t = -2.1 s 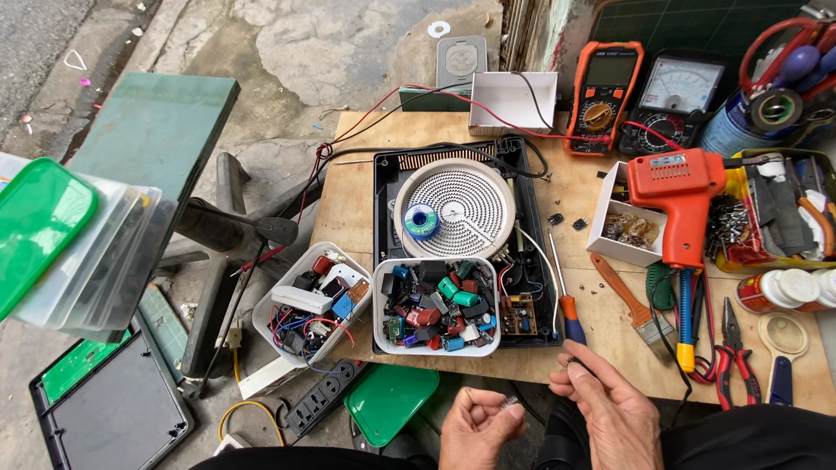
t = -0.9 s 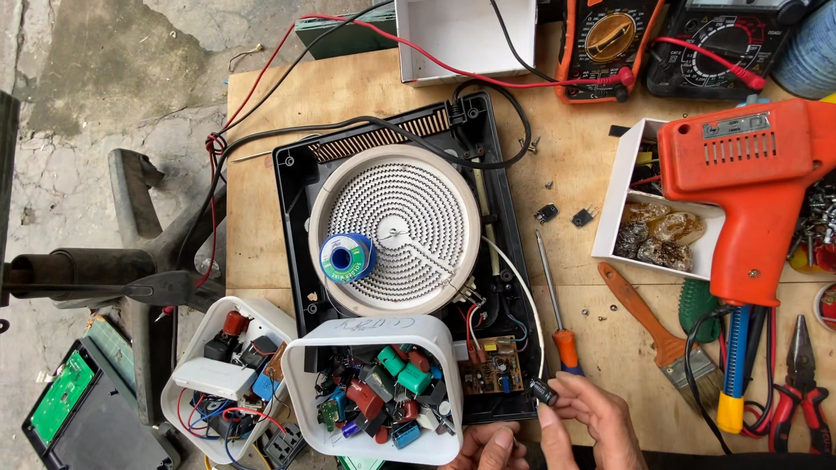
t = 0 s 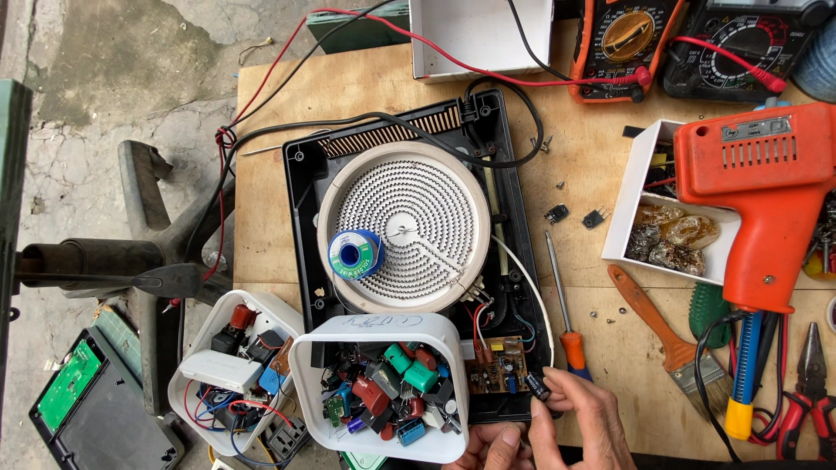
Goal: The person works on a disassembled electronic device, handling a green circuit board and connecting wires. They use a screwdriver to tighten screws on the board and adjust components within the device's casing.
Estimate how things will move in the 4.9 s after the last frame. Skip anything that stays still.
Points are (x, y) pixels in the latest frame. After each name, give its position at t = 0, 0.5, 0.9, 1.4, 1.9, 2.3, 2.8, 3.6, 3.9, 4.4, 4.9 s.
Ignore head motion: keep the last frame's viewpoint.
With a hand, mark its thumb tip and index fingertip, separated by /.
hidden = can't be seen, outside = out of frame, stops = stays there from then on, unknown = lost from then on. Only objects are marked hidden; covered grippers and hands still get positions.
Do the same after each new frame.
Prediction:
white plastic tub of assorted capacitors: (380, 386) (380, 386) (380, 386) (380, 386) (390, 380) (216, 301) outside outside stops
green and brown circuit board: (496, 366) (496, 366) (496, 366) (496, 366) (496, 366) (496, 366) (496, 366) (496, 366) (481, 367) (495, 388) (501, 341)
small black cylindrical capacitor: (537, 386) (564, 398) (566, 410) (535, 407) hidden hidden hidden hidden (567, 443) (569, 444) hidden
right hand: (538, 405)/(547, 368) (584, 404)/(572, 380) (587, 407)/(565, 398) (551, 388)/(523, 406) (466, 407)/(478, 368) (401, 442)/(406, 360) (587, 365)/(580, 331) (563, 409)/(547, 405) (582, 432)/(560, 434) (574, 433)/(550, 418) (539, 394)/(531, 386)

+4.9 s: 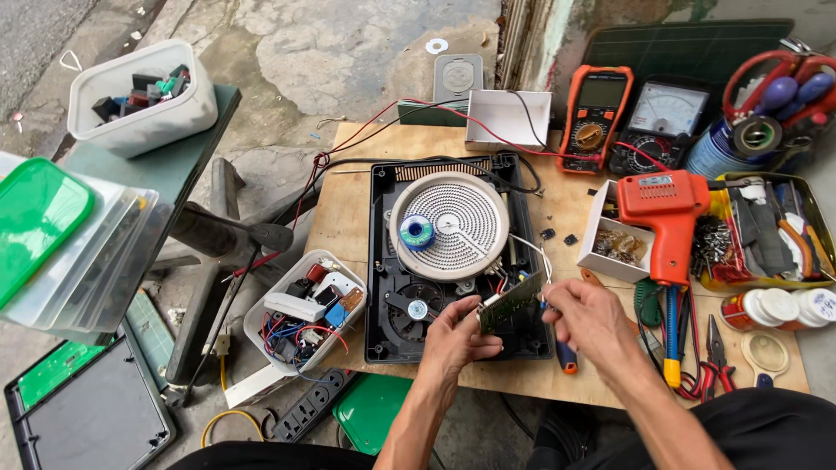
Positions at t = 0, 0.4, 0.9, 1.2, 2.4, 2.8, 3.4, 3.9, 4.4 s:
green and brown circuit board: (511, 302) (493, 292) (493, 299) (493, 298) (508, 314) (512, 316) stops
left hand: (480, 310)/(483, 304) (471, 318)/(481, 319) (486, 333)/(494, 324) (448, 327)/(458, 306) (509, 300)/(513, 295) (514, 304)/(512, 298) (518, 311)/(512, 299) (522, 315)/(510, 298) (523, 315)/(512, 298)
right hand: (545, 293)/(539, 298) (548, 279)/(544, 276) (527, 282)/(525, 284) (531, 279)/(530, 287) (538, 295)/(532, 287) (536, 297)/(535, 288) stops

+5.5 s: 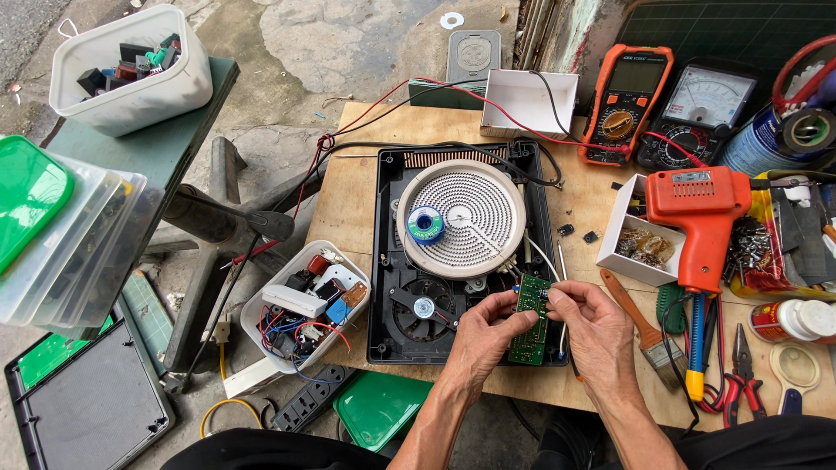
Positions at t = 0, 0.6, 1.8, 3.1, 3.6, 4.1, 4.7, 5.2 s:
small black cylindrical capacitor: (545, 296) (545, 294) hidden (535, 310) stops
left hand: (534, 316)/(532, 299) (533, 315)/(533, 299) (534, 316)/(529, 298) (531, 322)/(533, 309) (529, 322)/(532, 309) (528, 324)/(530, 312) stops
right hand: (553, 293)/(553, 287) (553, 292)/(553, 286) (553, 291)/(553, 286) (546, 310)/(540, 294) (546, 306)/(536, 294) stops

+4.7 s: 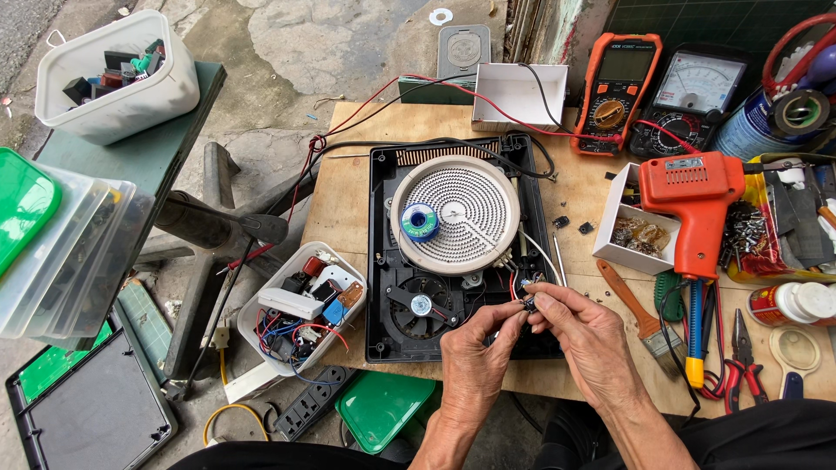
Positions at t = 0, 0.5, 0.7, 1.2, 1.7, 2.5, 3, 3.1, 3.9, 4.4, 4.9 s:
small black cylindrical capacitor: (529, 304) (528, 304) (528, 304) (528, 305) (528, 305) (529, 306) (529, 306) (528, 306) (542, 294) stops
left hand: (520, 319)/(524, 309) (519, 320)/(524, 310) (520, 319)/(525, 310) (521, 318)/(522, 310) (520, 317)/(522, 308) (520, 319)/(523, 312) (519, 319)/(522, 312) (520, 318)/(523, 310) (512, 316)/(509, 289) (512, 316)/(509, 292) (516, 319)/(515, 295)
right hand: (540, 301)/(528, 287) (539, 301)/(527, 287) (539, 301)/(526, 287) (538, 300)/(526, 285) (539, 300)/(526, 285) (539, 300)/(525, 287) (537, 302)/(525, 287) (538, 301)/(525, 286) (552, 298)/(547, 283) stops

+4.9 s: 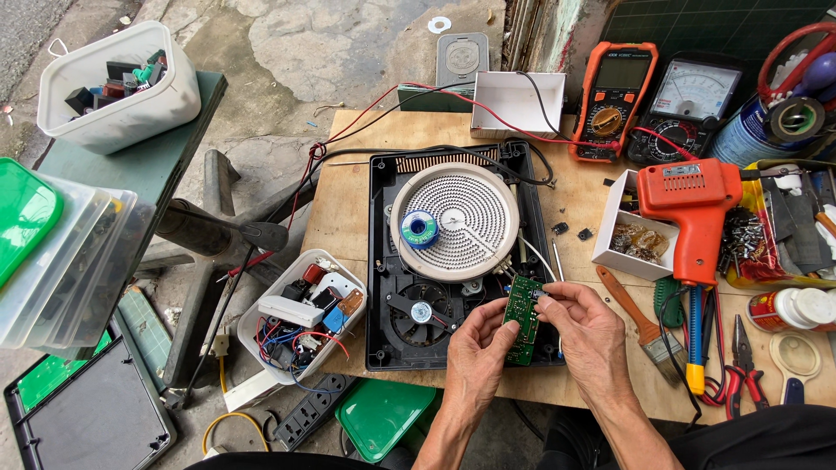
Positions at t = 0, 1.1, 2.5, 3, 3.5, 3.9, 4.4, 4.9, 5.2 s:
green and brown circuit board: (521, 320) (523, 319) (513, 317) (514, 316) (518, 318) (550, 313) (543, 328) (529, 327) (510, 318)
small black cylindrical capacitor: (538, 296) (541, 297) hidden hidden (537, 295) (581, 320) (581, 341) (575, 348) (557, 350)
left hand: (515, 324)/(514, 300) (517, 326)/(516, 301) (503, 316)/(506, 299) (504, 316)/(507, 299) (511, 322)/(510, 299) (542, 341)/(550, 317) (541, 337)/(513, 299) (503, 313)/(490, 286) (502, 308)/(499, 300)
right hand: (542, 298)/(543, 288) (543, 299)/(546, 288) (532, 296)/(534, 286) (533, 293)/(534, 284) (545, 292)/(545, 287) (586, 303)/(569, 310) (580, 324)/(569, 324) (576, 330)/(566, 328) (559, 332)/(545, 333)

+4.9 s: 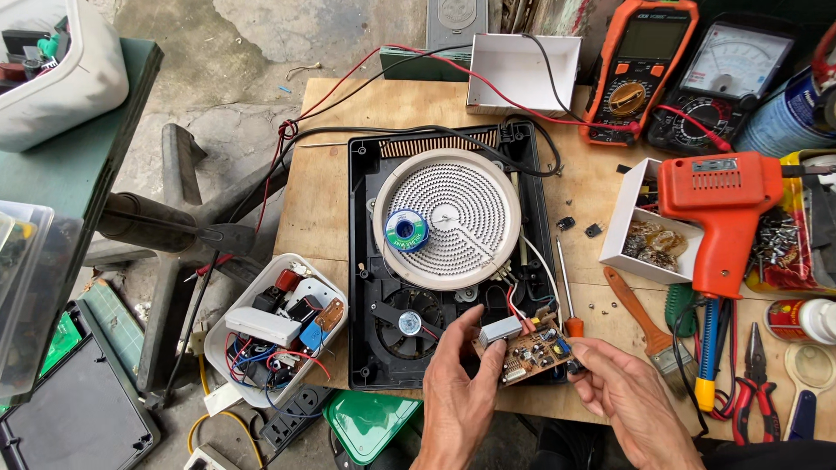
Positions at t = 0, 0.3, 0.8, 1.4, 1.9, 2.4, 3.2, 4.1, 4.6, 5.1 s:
green and brown circuit board: (525, 350) (505, 339) (496, 331) (491, 334) (492, 331) (497, 324) stops
small black cylindrical capacitor: (575, 367) (556, 370) (542, 368) (551, 339) (546, 330) (557, 320) (553, 318) (555, 324) hidden hidden
left hand: (496, 345)/(482, 307) (495, 339)/(493, 320) (508, 335)/(500, 312) (505, 340)/(506, 327) (501, 339)/(499, 316) (500, 336)/(495, 310) (502, 338)/(497, 318) (506, 339)/(508, 319) (505, 339)/(503, 313) (503, 339)/(504, 323)
right hand: (577, 349)/(565, 343) (558, 352)/(543, 349) (547, 351)/(532, 345) (559, 351)/(553, 328) (554, 335)/(549, 320) (567, 325)/(566, 302) (565, 322)/(563, 303) (572, 322)/(568, 299) (580, 322)/(563, 320) (541, 319)/(546, 344)

